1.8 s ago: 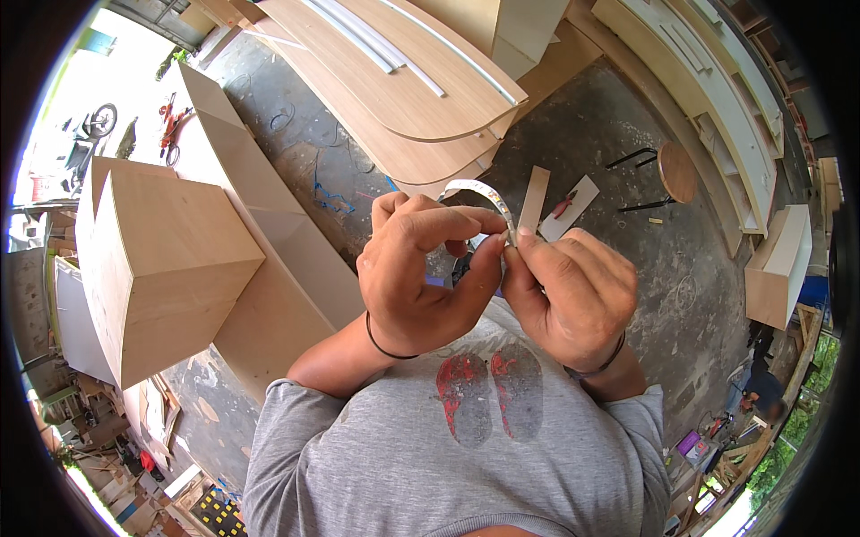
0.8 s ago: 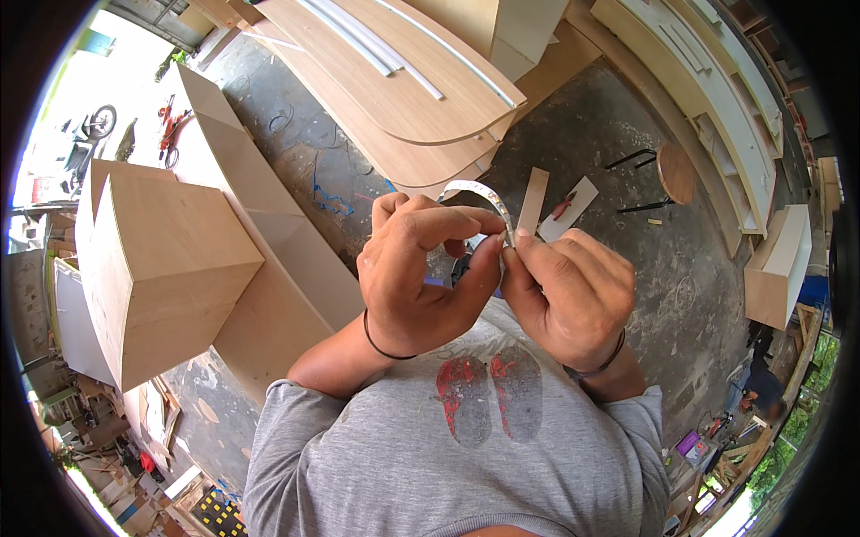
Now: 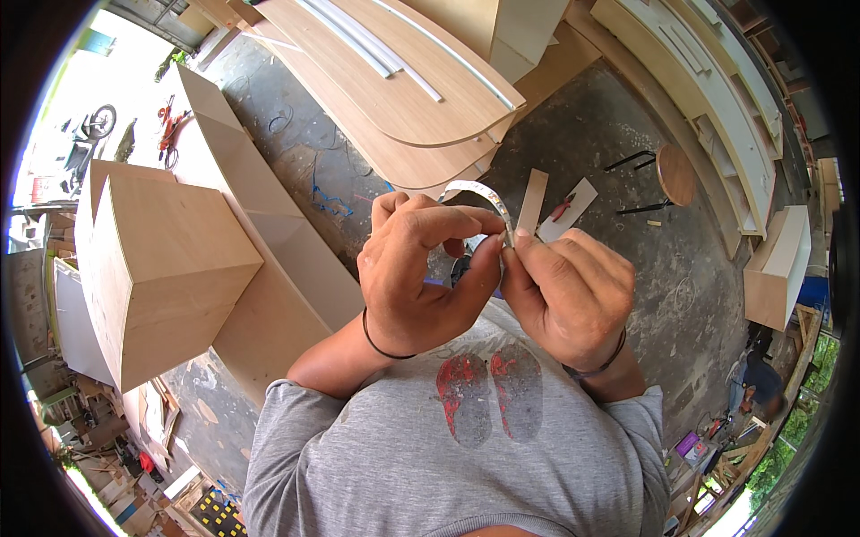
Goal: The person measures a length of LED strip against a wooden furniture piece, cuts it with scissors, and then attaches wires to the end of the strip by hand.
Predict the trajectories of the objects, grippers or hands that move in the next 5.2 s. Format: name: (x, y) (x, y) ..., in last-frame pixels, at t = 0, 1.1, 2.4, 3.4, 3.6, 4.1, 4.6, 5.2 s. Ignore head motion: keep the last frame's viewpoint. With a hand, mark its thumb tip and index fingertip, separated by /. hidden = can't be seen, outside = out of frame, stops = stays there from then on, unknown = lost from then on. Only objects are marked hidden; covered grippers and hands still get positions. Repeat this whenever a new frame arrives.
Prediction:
LED strip with blue backing: (482, 189) (481, 191) (513, 222) (380, 287) (384, 267) (338, 240) (361, 239) (374, 235)
red and black wire with white connector: hidden hidden (556, 324) (471, 259) (446, 273) (392, 217) (438, 281) (458, 147)
left hand: (490, 237)/(472, 222) (488, 238)/(473, 226) (491, 219)/(496, 197) (385, 251)/(403, 249) (368, 266)/(376, 244) (338, 262)/(350, 236) (356, 249)/(369, 235) (360, 238)/(372, 237)
right hand: (513, 251)/(526, 240) (514, 253)/(525, 243) (544, 231)/(552, 235) (423, 265)/(409, 253) (398, 270)/(393, 256) (363, 229)/(368, 179) (360, 231)/(369, 217) (417, 182)/(404, 197)

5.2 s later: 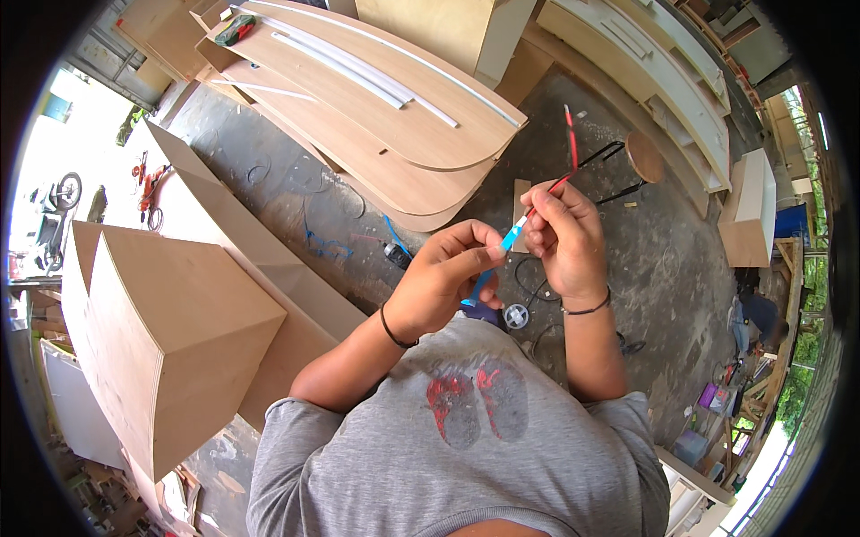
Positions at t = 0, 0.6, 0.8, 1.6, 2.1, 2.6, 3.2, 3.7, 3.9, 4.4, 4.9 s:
LED strip with blue backing: (507, 243) (445, 287) (448, 274) (485, 261) (489, 259) (488, 253) (487, 253) (496, 272) stops
red and black wire with white connector: (572, 164) (518, 217) (499, 228) (480, 232) (482, 232) (487, 234) stops
left hand: (496, 246)/(500, 246) (474, 265)/(470, 249) (473, 268)/(470, 251) (475, 269)/(466, 252) (481, 270)/(472, 251) (487, 277)/(473, 250) (490, 281)/(475, 250) (491, 283)/(475, 254) stops
right hand: (541, 193)/(528, 207) (509, 235)/(507, 231) (506, 241)/(504, 232) (504, 241)/(505, 237) (507, 240)/(510, 238) (510, 245)/(516, 244) (513, 248)/(518, 248) (515, 249)/(516, 247) stops

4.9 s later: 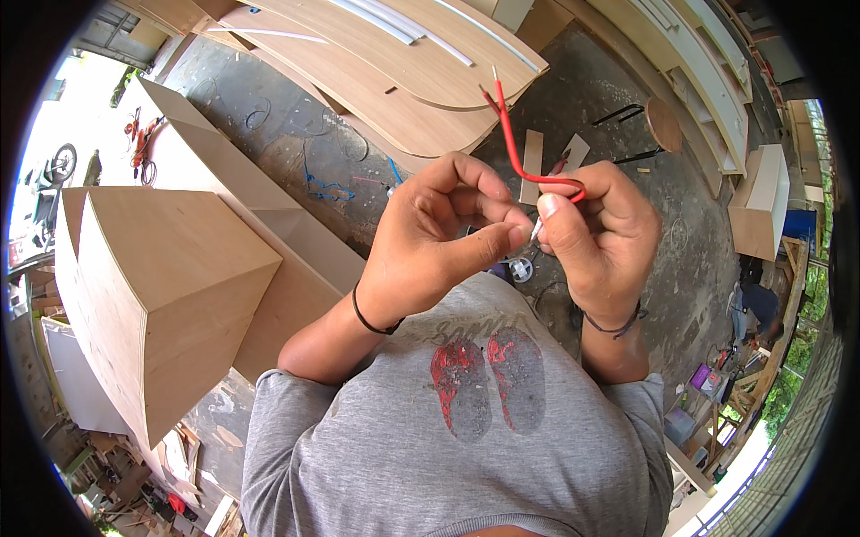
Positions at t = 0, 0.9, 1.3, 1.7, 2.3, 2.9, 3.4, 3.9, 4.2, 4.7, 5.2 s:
LED strip with blue backing: (525, 211) (524, 204) (523, 205) (524, 205) (525, 204) (524, 205) (525, 230) (462, 194) (419, 217) (424, 242) (439, 251)
red and black wire with white connector: (521, 171) (518, 169) (522, 172) (529, 172) (531, 171) (530, 171) (532, 165) (574, 162) (445, 195) hidden hidden
left hand: (517, 233)/(501, 194) (518, 227)/(500, 188) (516, 230)/(498, 191) (517, 229)/(499, 190) (517, 229)/(502, 191) (516, 231)/(501, 190) (517, 222)/(505, 189) (459, 202)/(453, 208) (416, 221)/(415, 227) (398, 294)/(389, 299) (397, 290)/(391, 298)

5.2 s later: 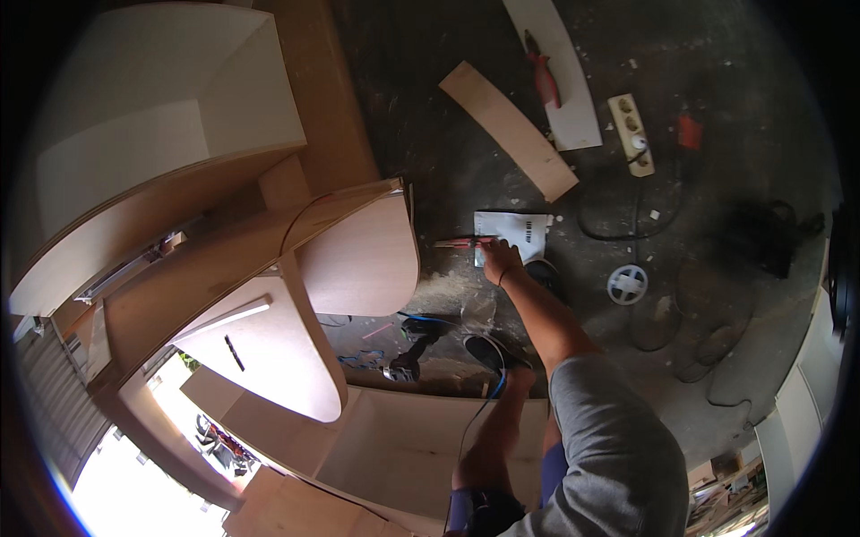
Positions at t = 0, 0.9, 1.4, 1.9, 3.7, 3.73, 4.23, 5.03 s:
LED strip with blue backing: (499, 376) outside hidden hidden hidden hidden hidden hidden
red-handled long-nose pliers: (470, 243) (557, 533) hidden hidden hidden hidden hidden hidden
left hand: (456, 507)/(458, 509) outside unknown
right hand: (489, 262)/(489, 256) (570, 421)/(569, 403) unknown

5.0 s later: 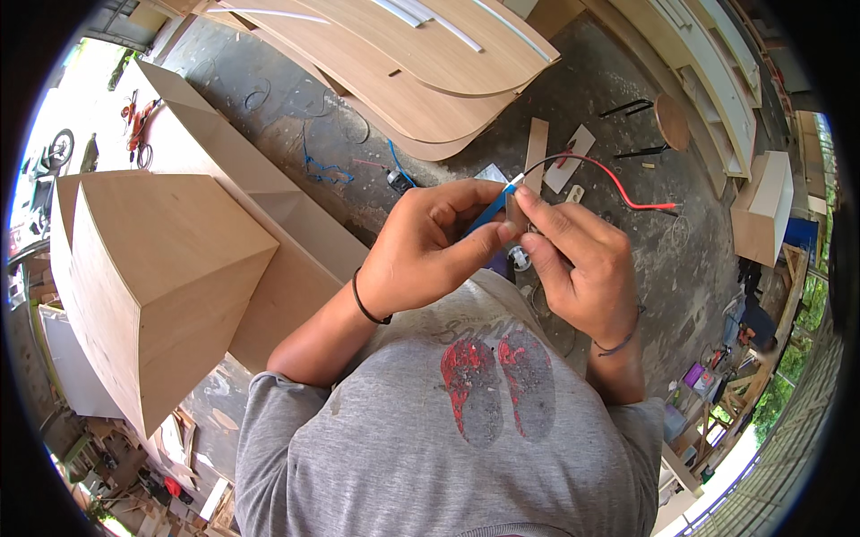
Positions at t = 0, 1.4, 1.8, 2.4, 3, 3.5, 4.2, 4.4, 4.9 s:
LED strip with blue backing: (489, 213) (500, 202) (500, 202) (491, 203) (498, 198) (492, 192) (513, 192) (518, 198) (393, 183)
red and black wire with white connector: (598, 164) (588, 151) (589, 164) (580, 147) (564, 144) (581, 152) (573, 136) (577, 142) (589, 163)
red-handled long-nose pliers: (520, 217) (520, 218) (522, 223) (514, 217) (512, 216) (536, 217) (567, 204) (573, 199) (552, 230)
left hand: (508, 229)/(517, 196) (501, 223)/(508, 203) (498, 219)/(512, 203) (499, 219)/(504, 213) (496, 217)/(503, 209) (490, 207)/(509, 199) (490, 224)/(512, 180) (492, 228)/(522, 179) (515, 202)/(522, 211)
right hand: (530, 237)/(523, 188) (530, 234)/(521, 187) (537, 238)/(521, 192) (528, 230)/(514, 186) (523, 225)/(511, 181) (527, 225)/(521, 180) (517, 203)/(559, 158) (521, 201)/(561, 165) (509, 211)/(547, 200)

